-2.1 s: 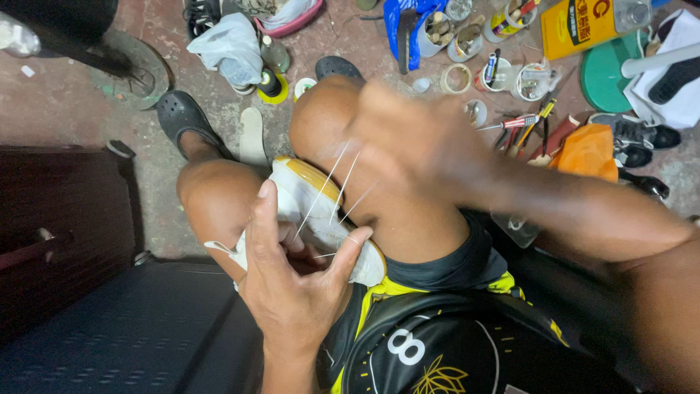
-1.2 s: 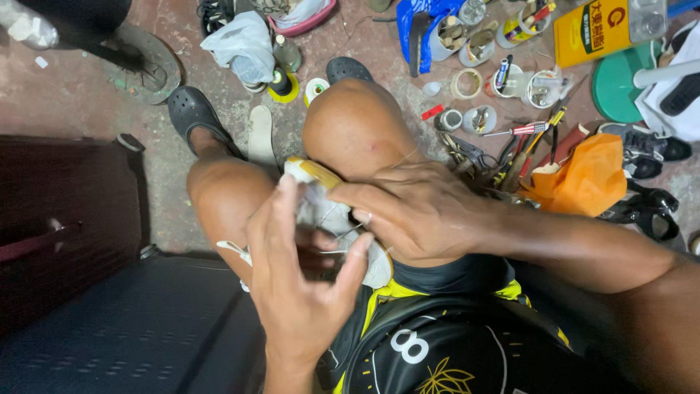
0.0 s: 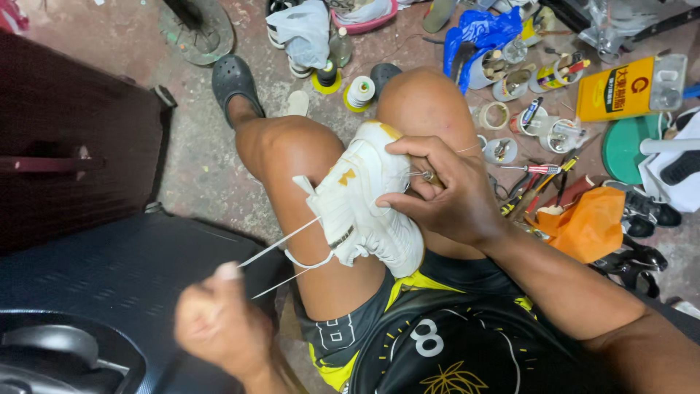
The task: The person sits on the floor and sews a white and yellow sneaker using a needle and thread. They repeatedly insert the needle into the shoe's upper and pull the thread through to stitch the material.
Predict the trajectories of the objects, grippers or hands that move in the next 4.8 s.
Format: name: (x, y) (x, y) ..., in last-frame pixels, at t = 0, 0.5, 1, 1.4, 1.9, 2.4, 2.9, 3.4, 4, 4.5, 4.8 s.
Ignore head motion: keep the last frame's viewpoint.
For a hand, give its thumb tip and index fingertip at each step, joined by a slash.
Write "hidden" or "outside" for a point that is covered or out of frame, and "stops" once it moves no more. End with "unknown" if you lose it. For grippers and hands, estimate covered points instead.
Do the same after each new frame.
white and yellow sneaker: (365, 202) (362, 201) (365, 199) (372, 201) (372, 201) (353, 193) (370, 193) (373, 191) (363, 184) (374, 181) (372, 180)
stitching awl needle: (425, 175) (425, 176) (415, 183) (460, 203) (463, 176) (384, 189) (448, 127) (568, 130) (500, 164) (447, 190) (421, 188)
white sewing thread: (279, 243) (259, 178) (457, 157) (433, 193) (420, 186) (407, 118) (405, 109) (461, 160) (492, 149) (461, 156) (461, 156)
left hand: (230, 273)/(224, 319) (282, 231)/(260, 205) (301, 220)/(295, 258) (305, 225)/(288, 262) (295, 244)/(294, 231) (321, 232)/(306, 259) (321, 239)/(320, 228) (381, 199)/(373, 180) (366, 197)/(361, 183) (384, 201)/(374, 184) (383, 199)/(374, 183)
right hand: (381, 200)/(393, 149) (380, 200)/(390, 153) (377, 203)/(386, 156) (454, 239)/(433, 147) (431, 190)/(444, 187) (353, 188)/(370, 188) (428, 138)/(428, 169) (547, 128)/(536, 149) outside/(686, 83) (464, 203)/(449, 180) (439, 200)/(417, 179)

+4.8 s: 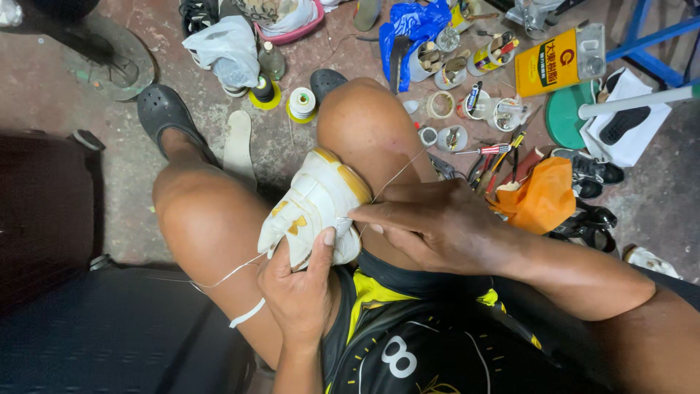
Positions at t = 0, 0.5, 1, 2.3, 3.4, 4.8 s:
white and yellow sneaker: (315, 208) (312, 209) (314, 210) (330, 217) (314, 224) (313, 222)
white sewing thread: (398, 175) (398, 175) (398, 175) (228, 294) (224, 307) (227, 300)
left hand: (327, 231)/(316, 213) (326, 231)/(314, 213) (331, 232)/(316, 213) (204, 317)/(184, 317) (295, 266)/(297, 268) (311, 259)/(321, 257)
right hand: (382, 227)/(354, 211) (384, 229)/(352, 209) (393, 247)/(359, 213) (378, 210)/(387, 201) (368, 238)/(369, 222) (372, 231)/(373, 218)

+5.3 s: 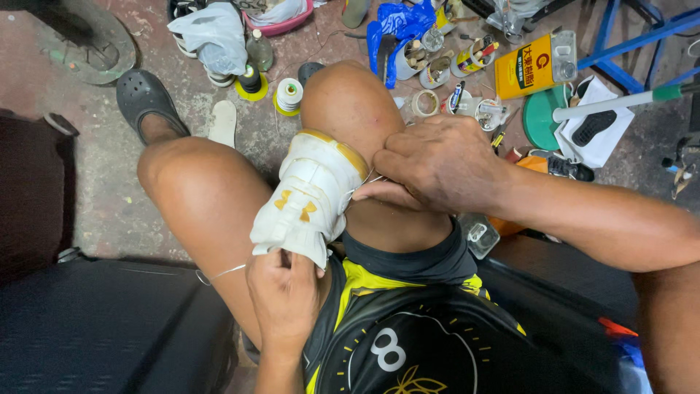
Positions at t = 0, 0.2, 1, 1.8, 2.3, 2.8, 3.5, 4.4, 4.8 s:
stitching awl needle: (375, 178) (376, 179) (382, 180) (390, 199) (376, 177) (376, 173) (374, 172) (376, 174) (376, 187)
white sewing thread: (370, 181) (373, 181) (361, 187) (362, 185) (348, 202) (348, 204) (340, 213) (330, 216) (340, 215)
left hand: (302, 237)/(314, 241) (309, 238)/(321, 242) (357, 209)/(344, 187) (345, 205)/(333, 196) (336, 218)/(331, 218) (322, 222)/(313, 209) (336, 239)/(325, 228) (300, 257)/(310, 258) (293, 270)/(300, 270)
right hand: (362, 201)/(398, 171) (394, 179)/(433, 155) (375, 209)/(399, 175) (396, 232)/(412, 188) (368, 200)/(378, 173) (365, 197)/(378, 172) (361, 195)/(373, 172) (365, 197)/(381, 175) (374, 200)/(388, 186)

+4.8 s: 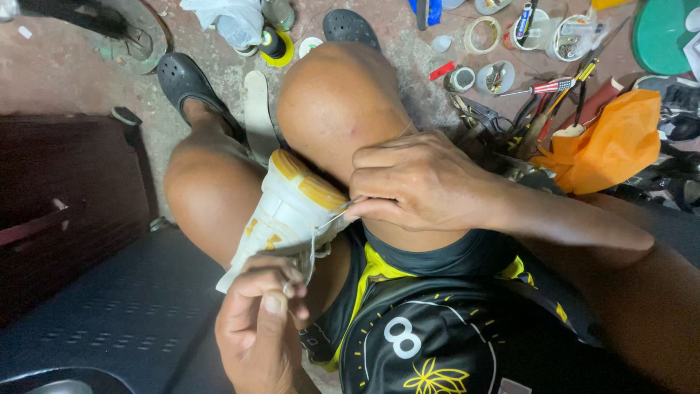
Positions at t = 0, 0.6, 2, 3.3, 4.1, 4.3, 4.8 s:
white and yellow sneaker: (284, 214) (284, 214) (284, 214) (284, 214) (284, 214) (284, 214) (287, 192)
stitching awl needle: (352, 202) (401, 211) (374, 212) (373, 204) hidden hidden hidden
white sewing thread: (317, 235) (338, 235) (328, 241) (343, 215) (368, 173) (402, 143) (328, 220)
left hand: (274, 294)/(285, 289) (285, 297)/(270, 264) (335, 272)/(297, 251) (330, 259)/(327, 229) (377, 249)/(320, 246) (373, 248)/(314, 244) (359, 242)/(284, 179)
right hand: (350, 218)/(367, 198) (383, 253)/(390, 240) (347, 235)/(349, 231) (371, 217)/(369, 197) (406, 97)/(427, 82) (457, 47)/(465, 26) (395, 194)/(373, 161)

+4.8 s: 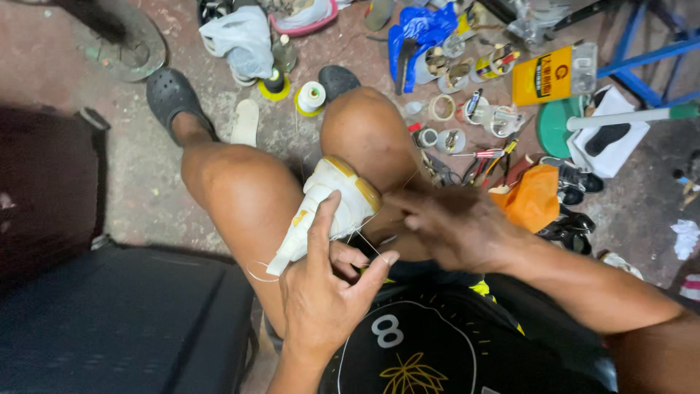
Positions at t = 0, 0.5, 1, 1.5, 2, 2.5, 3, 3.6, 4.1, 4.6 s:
white and yellow sneaker: (328, 208) (314, 238) (316, 227) (316, 230) (318, 228) (320, 222) (314, 220) (317, 226) (317, 226) (311, 225)
stitching awl needle: hidden (411, 223) (381, 225) (373, 225) (361, 241) (386, 219) (369, 232) (389, 232) (402, 222) (393, 225)
white sewing thread: (364, 236) (377, 229) (271, 291) (261, 286) (304, 287) (284, 283) (277, 282) (365, 228) (368, 228) (359, 234)
left hand: (388, 258)/(329, 195) (276, 316)/(232, 281) (242, 322)/(240, 365) (214, 284)/(213, 292) (284, 267)/(276, 301) (246, 275)/(243, 312) (226, 264)/(225, 282) (293, 270)/(278, 277) (260, 279)/(270, 278) (274, 274)/(273, 278)
right hand: (411, 222)/(394, 192) (403, 245)/(383, 201) (343, 244)/(349, 201) (343, 246)/(344, 206) (336, 267)/(337, 214) (351, 254)/(341, 208) (340, 260)/(324, 211) (364, 254)/(362, 184) (379, 239)/(389, 227) (367, 239)/(376, 243)

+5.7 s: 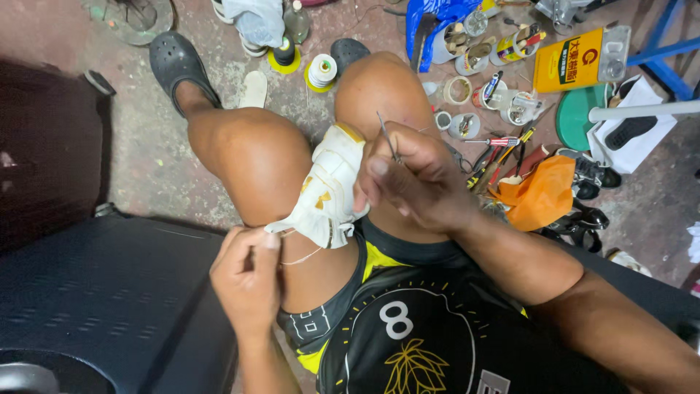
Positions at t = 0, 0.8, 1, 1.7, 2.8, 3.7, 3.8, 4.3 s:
white and yellow sneaker: (329, 188) (327, 184) (326, 186) (337, 180) (319, 169) (334, 164) stops
stitching awl needle: (394, 153) (472, 122) (427, 123) (414, 159) (473, 115) (388, 176) stops
white sewing thread: (300, 259) (415, 157) (404, 170) hidden (434, 163) (432, 155) stops
left hand: (271, 230)/(270, 232) (311, 225)/(300, 240) (311, 232)/(302, 240) (315, 222)/(307, 220) (355, 186)/(344, 168) (349, 181)/(347, 163) stops
right hand: (375, 162)/(381, 182) (476, 129)/(452, 144) (425, 141)/(420, 151) (379, 168)/(408, 155) (478, 132)/(466, 140) (413, 197)/(386, 170) (411, 198)/(384, 171) (416, 201)/(392, 168)

